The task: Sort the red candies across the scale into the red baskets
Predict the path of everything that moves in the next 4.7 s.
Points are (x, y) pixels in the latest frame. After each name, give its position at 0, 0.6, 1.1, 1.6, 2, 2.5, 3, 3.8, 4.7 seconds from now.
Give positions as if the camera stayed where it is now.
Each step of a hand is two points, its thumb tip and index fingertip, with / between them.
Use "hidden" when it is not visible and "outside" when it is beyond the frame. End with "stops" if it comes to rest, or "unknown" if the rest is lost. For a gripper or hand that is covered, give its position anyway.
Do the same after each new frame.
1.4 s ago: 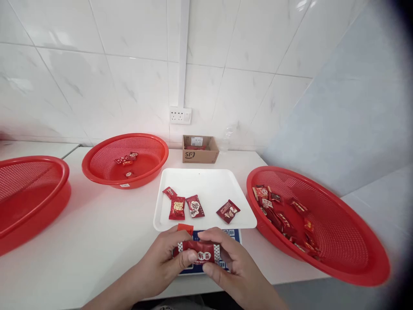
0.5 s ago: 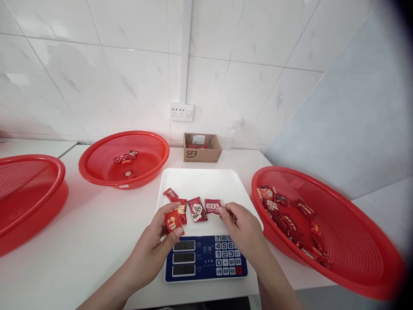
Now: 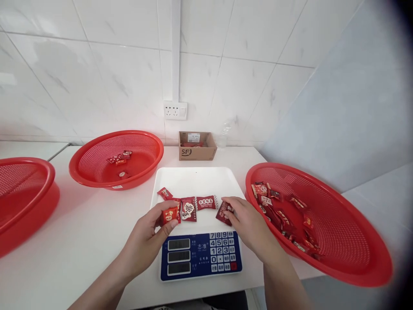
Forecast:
dark red candy with checkered ends: (206, 202) (204, 201) (228, 201) (215, 202) (197, 198) (193, 194) stops
orange-red candy with gold lettering: (170, 215) (183, 192) (189, 186) (189, 186) (189, 186) (189, 186) (189, 186) (190, 188) (184, 199)
small red candy: (165, 194) (167, 196) (168, 198) hidden hidden hidden (178, 195) hidden hidden
red candy with yellow square label: (173, 211) (173, 211) (173, 211) (186, 210) stops
dark red candy with white oval label: (188, 209) (188, 209) (188, 209) (200, 212) stops
maroon candy packet: (225, 213) (221, 206) (218, 201) (211, 194) (214, 198) (217, 203) (220, 207) (214, 209) (210, 198)
left hand: (175, 217)/(175, 205) (181, 197)/(187, 181) (170, 206)/(174, 189) (183, 204)/(191, 189) (187, 204)/(192, 181) (183, 209)/(190, 193) (177, 198)/(182, 192) (176, 190)/(192, 184) (184, 195)/(186, 191)
right hand: (228, 208)/(219, 199) (210, 206)/(201, 198) (229, 205)/(226, 196) (217, 206)/(212, 197) (206, 197)/(200, 187) (218, 204)/(211, 206) (217, 213)/(209, 201) (216, 214)/(207, 202) (214, 204)/(206, 195)

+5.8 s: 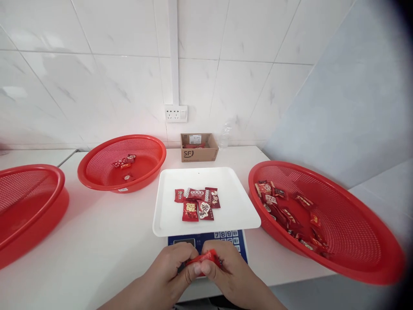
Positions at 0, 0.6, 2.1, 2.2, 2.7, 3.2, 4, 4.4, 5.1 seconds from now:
orange-red candy with gold lettering: (204, 257) (200, 261) (203, 261) (203, 260) (220, 208) stops
round red plastic basket: (123, 163) (123, 163) (123, 163) (123, 163) (123, 163) (115, 170) (65, 167) (113, 168) (122, 166)
small bunch of red candies: (124, 161) (124, 161) (124, 161) (124, 161) (124, 161) (121, 165) (21, 246) (28, 229) (37, 205)
left hand: (204, 262)/(191, 277) (201, 271)/(192, 278) (197, 247)/(187, 271) (193, 246)/(189, 270) (118, 188)/(116, 184) (83, 178)/(68, 173) (57, 187)/(73, 184) (69, 183)/(84, 178) (183, 206)/(189, 193)
right hand: (198, 262)/(215, 272) (194, 257)/(208, 276) (190, 274)/(209, 273) (190, 266)/(208, 273) (220, 203)/(221, 198) (232, 211)/(229, 203) (244, 220)/(240, 212) (240, 223)/(237, 216) (231, 225)/(226, 219)

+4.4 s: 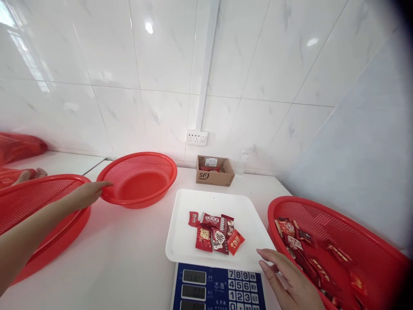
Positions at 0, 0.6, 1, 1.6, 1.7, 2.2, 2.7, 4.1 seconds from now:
red candy with yellow square label: (204, 238) (204, 238) (209, 237) (205, 225) (205, 223) (194, 211) (157, 185) (157, 185)
round red plastic basket: (137, 179) (152, 181) stops
small bunch of red candies: (65, 224) (78, 203) stops
left hand: (101, 187)/(112, 185) (199, 231)/(205, 217) (221, 249)/(222, 219) (213, 237)/(205, 223) (211, 235)/(206, 223) (184, 213)/(192, 211) (164, 184)/(167, 179) (246, 257)/(239, 235)
right hand: (261, 265)/(256, 255) (251, 264)/(244, 255) (254, 267)/(246, 259) (254, 266)/(245, 258) (253, 267)/(245, 258) (254, 267)/(245, 260) (255, 267)/(246, 260) (259, 269)/(248, 260)

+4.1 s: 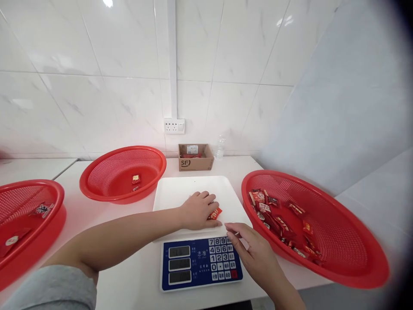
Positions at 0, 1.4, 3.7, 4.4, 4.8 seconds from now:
orange-red candy with gold lettering: (215, 214) (123, 193) stops
left hand: (222, 226)/(217, 210) (202, 210)/(205, 194) unknown
right hand: (230, 232)/(222, 228) (226, 231)/(220, 227) (260, 209)/(259, 205) (278, 242)/(271, 222) (281, 205)/(280, 201)

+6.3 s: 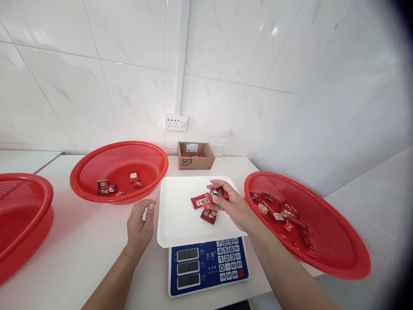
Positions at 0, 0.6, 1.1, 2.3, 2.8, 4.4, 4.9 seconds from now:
orange-red candy with gold lettering: (211, 206) (192, 205) stops
dark glossy red candy: (219, 193) (221, 200) (206, 206) (195, 217) (198, 215) stops
left hand: (152, 206)/(155, 204) (151, 205)/(154, 203) (151, 205)/(155, 204) (151, 204)/(154, 203) (164, 220)/(149, 196) (209, 296)/(219, 243) (213, 243)/(214, 211)
right hand: (214, 194)/(211, 183) (212, 198)/(216, 205) (199, 210)/(200, 203) (195, 222)/(189, 206) (263, 215)/(257, 197) unknown

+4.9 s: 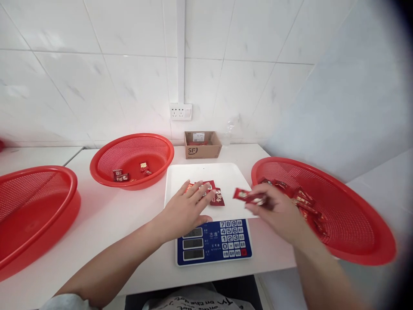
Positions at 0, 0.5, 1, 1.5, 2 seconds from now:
maroon candy with pale lettering: (217, 197) hidden hidden hidden (217, 188)
red candy with white and gold print: (248, 196) (220, 205) (226, 197) (216, 197) (216, 201)
left hand: (214, 222)/(216, 193) (210, 205)/(212, 195) (210, 219)/(212, 199) (204, 207)/(208, 192) (202, 210)/(204, 195)
right hand: (247, 201)/(252, 195) (215, 211)/(215, 202) (222, 198)/(221, 188) (221, 204)/(209, 194) (218, 204)/(211, 193)

